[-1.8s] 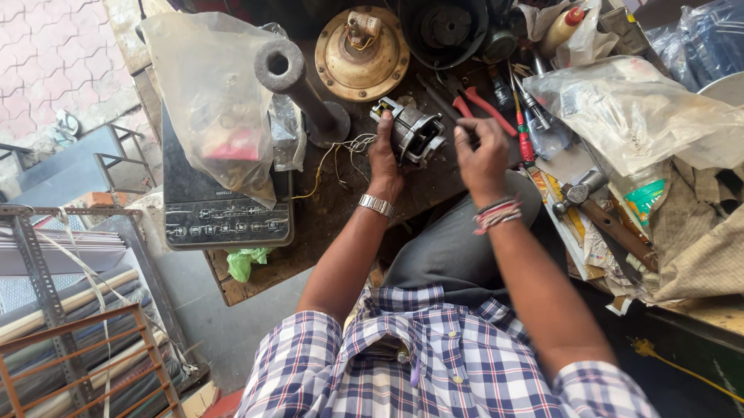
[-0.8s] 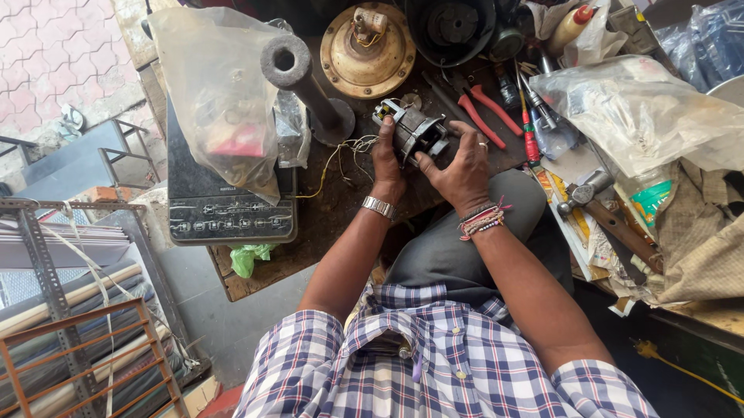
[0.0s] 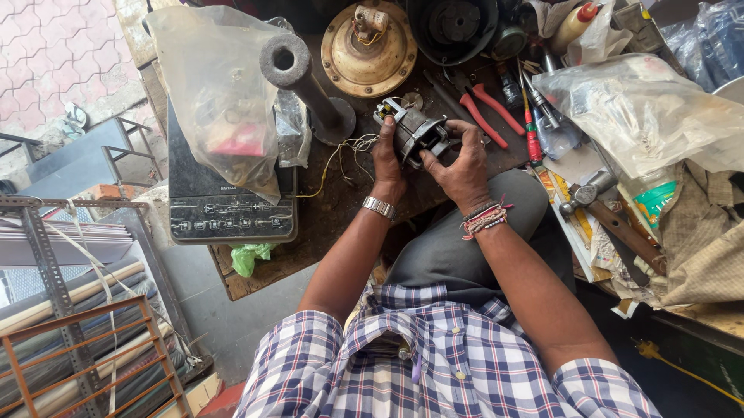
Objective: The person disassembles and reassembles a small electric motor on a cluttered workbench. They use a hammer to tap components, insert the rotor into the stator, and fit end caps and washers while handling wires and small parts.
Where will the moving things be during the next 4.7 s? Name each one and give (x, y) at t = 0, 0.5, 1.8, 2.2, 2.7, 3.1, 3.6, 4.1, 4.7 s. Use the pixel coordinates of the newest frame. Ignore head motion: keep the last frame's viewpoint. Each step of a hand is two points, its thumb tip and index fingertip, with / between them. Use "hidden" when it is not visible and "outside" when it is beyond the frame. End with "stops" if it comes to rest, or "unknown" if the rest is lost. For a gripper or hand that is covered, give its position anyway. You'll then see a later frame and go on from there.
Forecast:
small electric motor with wires: (414, 131) (414, 132) (410, 129) (411, 128) (411, 130) (412, 134) (414, 135) (424, 129) (437, 121)
left hand: (387, 121)/(405, 124) (388, 121)/(406, 124) (387, 120)/(406, 122) (386, 119)/(405, 121) (387, 118)/(406, 120) (387, 119)/(405, 118) (388, 118)/(407, 118) (382, 124)/(426, 116) (405, 158)/(432, 163)
right hand: (423, 155)/(450, 125) (431, 144)/(445, 133) (421, 139)/(430, 137) (420, 139)/(430, 136) (436, 138)/(448, 129) (444, 154)/(439, 151) (446, 154)/(438, 152) (438, 161)/(472, 121) (421, 143)/(455, 88)

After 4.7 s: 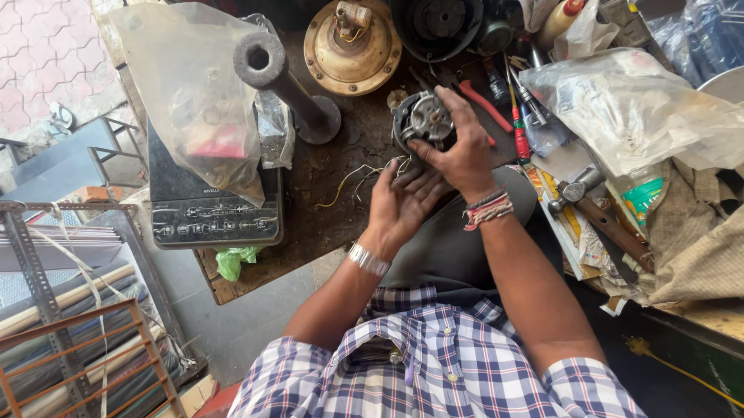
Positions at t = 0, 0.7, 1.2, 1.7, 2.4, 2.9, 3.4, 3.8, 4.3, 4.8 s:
small electric motor with wires: (423, 123) (411, 129) (408, 128) (409, 122) (406, 121) (415, 115) (416, 120) stops
left hand: (394, 160)/(422, 164) (434, 158)/(379, 106) (430, 157)/(380, 109) (429, 152)/(377, 109) (436, 148)/(377, 101) (436, 143)/(384, 99) (429, 150)/(386, 102) (429, 148)/(383, 102) (432, 151)/(387, 104) (432, 148)/(379, 101)
right hand: (408, 146)/(441, 89) (441, 126)/(454, 84) (430, 139)/(437, 133) (424, 154)/(444, 124) (429, 162)/(457, 127) (429, 163)/(461, 129) (439, 130)/(443, 121) (436, 132)/(441, 124) (438, 138)/(444, 129) (466, 57)/(470, 56)

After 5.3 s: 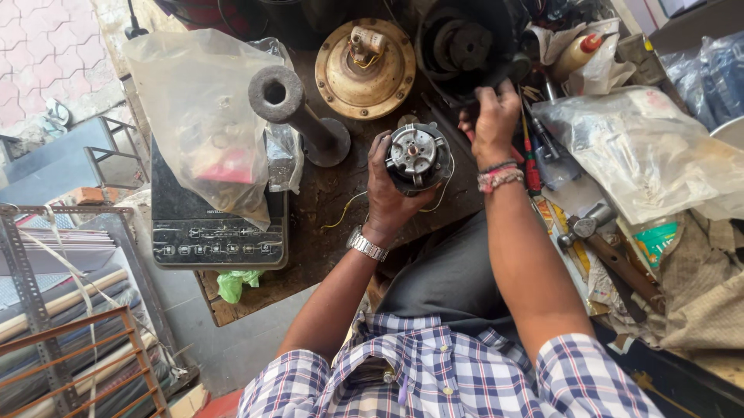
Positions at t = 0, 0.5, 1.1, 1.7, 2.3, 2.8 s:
black round container holding parts: (467, 44) (353, 60) (337, 64) stops
metal T-handle socket wrench: hidden hidden hidden hidden (446, 53) (509, 118)
right hand: (481, 82)/(479, 75) (401, 68)/(394, 43) (401, 60)/(421, 54) (459, 70)/(456, 59) (454, 69)/(463, 50) (513, 124)/(515, 112)

